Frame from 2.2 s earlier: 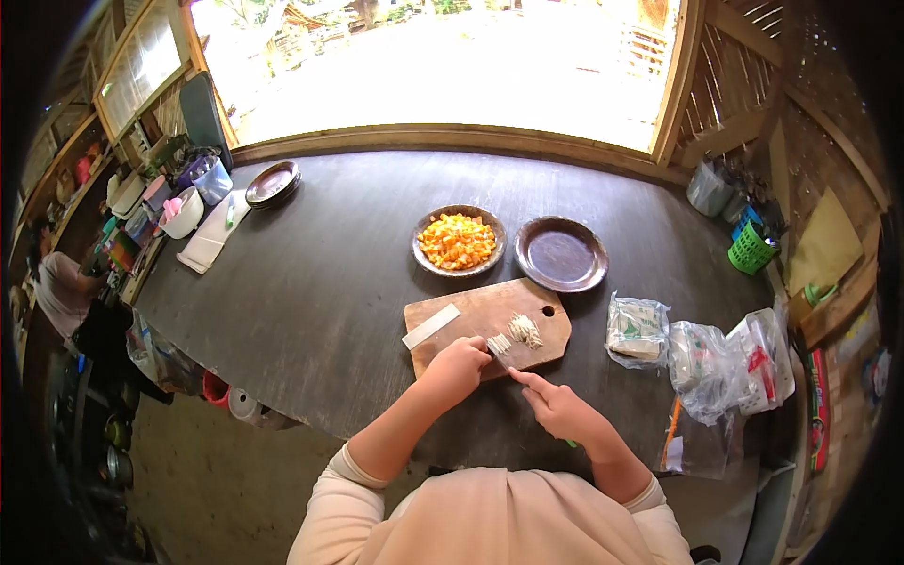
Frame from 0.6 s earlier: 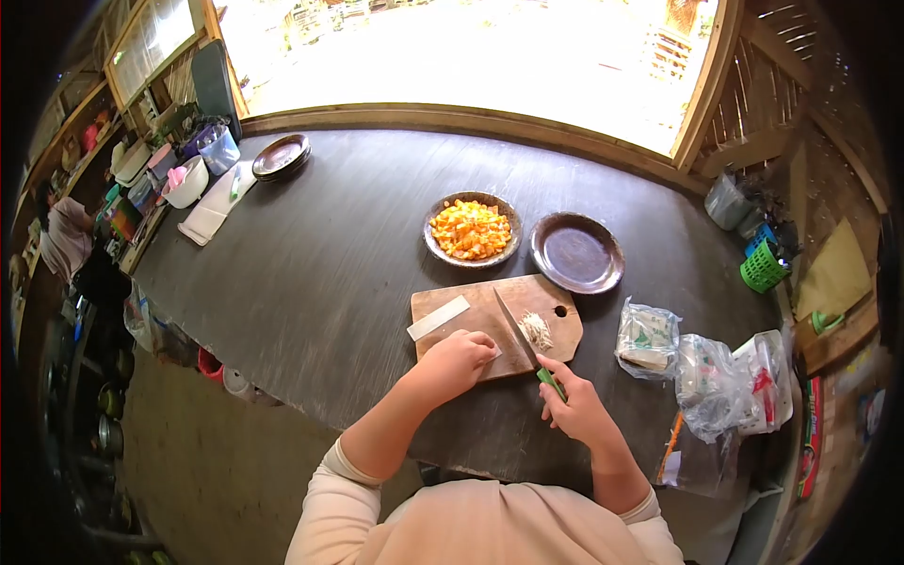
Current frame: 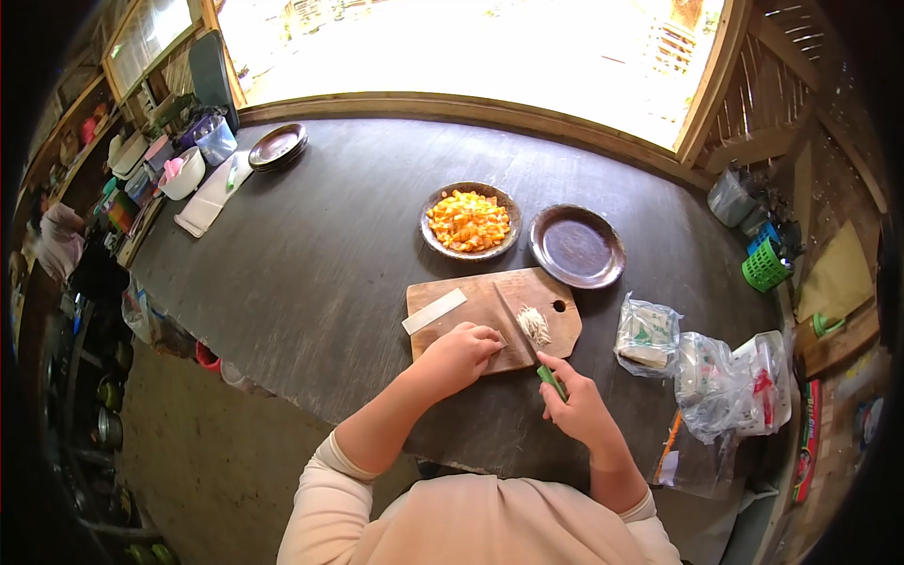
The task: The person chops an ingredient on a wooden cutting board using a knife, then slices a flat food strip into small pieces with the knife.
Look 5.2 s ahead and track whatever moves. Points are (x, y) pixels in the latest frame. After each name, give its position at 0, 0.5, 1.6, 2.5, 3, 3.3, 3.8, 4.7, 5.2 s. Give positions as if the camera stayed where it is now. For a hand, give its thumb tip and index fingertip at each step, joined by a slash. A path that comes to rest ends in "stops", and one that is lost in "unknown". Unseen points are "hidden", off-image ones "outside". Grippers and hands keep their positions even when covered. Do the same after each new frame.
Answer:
left hand: (488, 355)/(501, 346) (493, 354)/(507, 342) (508, 373)/(505, 346) stops

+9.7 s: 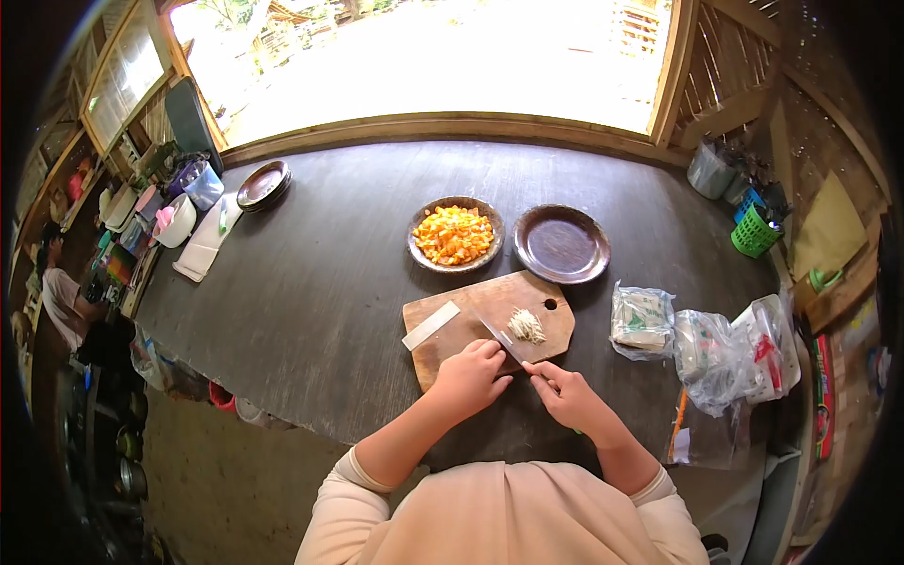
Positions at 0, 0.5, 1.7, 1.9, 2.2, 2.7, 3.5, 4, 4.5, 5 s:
left hand: (509, 377)/(501, 353) (510, 377)/(501, 352) (490, 359)/(504, 345) stops
right hand: (534, 378)/(527, 366) (535, 378)/(527, 366) (544, 373)/(536, 345) (542, 377)/(533, 351) (542, 373)/(535, 348) (535, 379)/(529, 356) (528, 375)/(523, 353) (533, 375)/(526, 355) stops

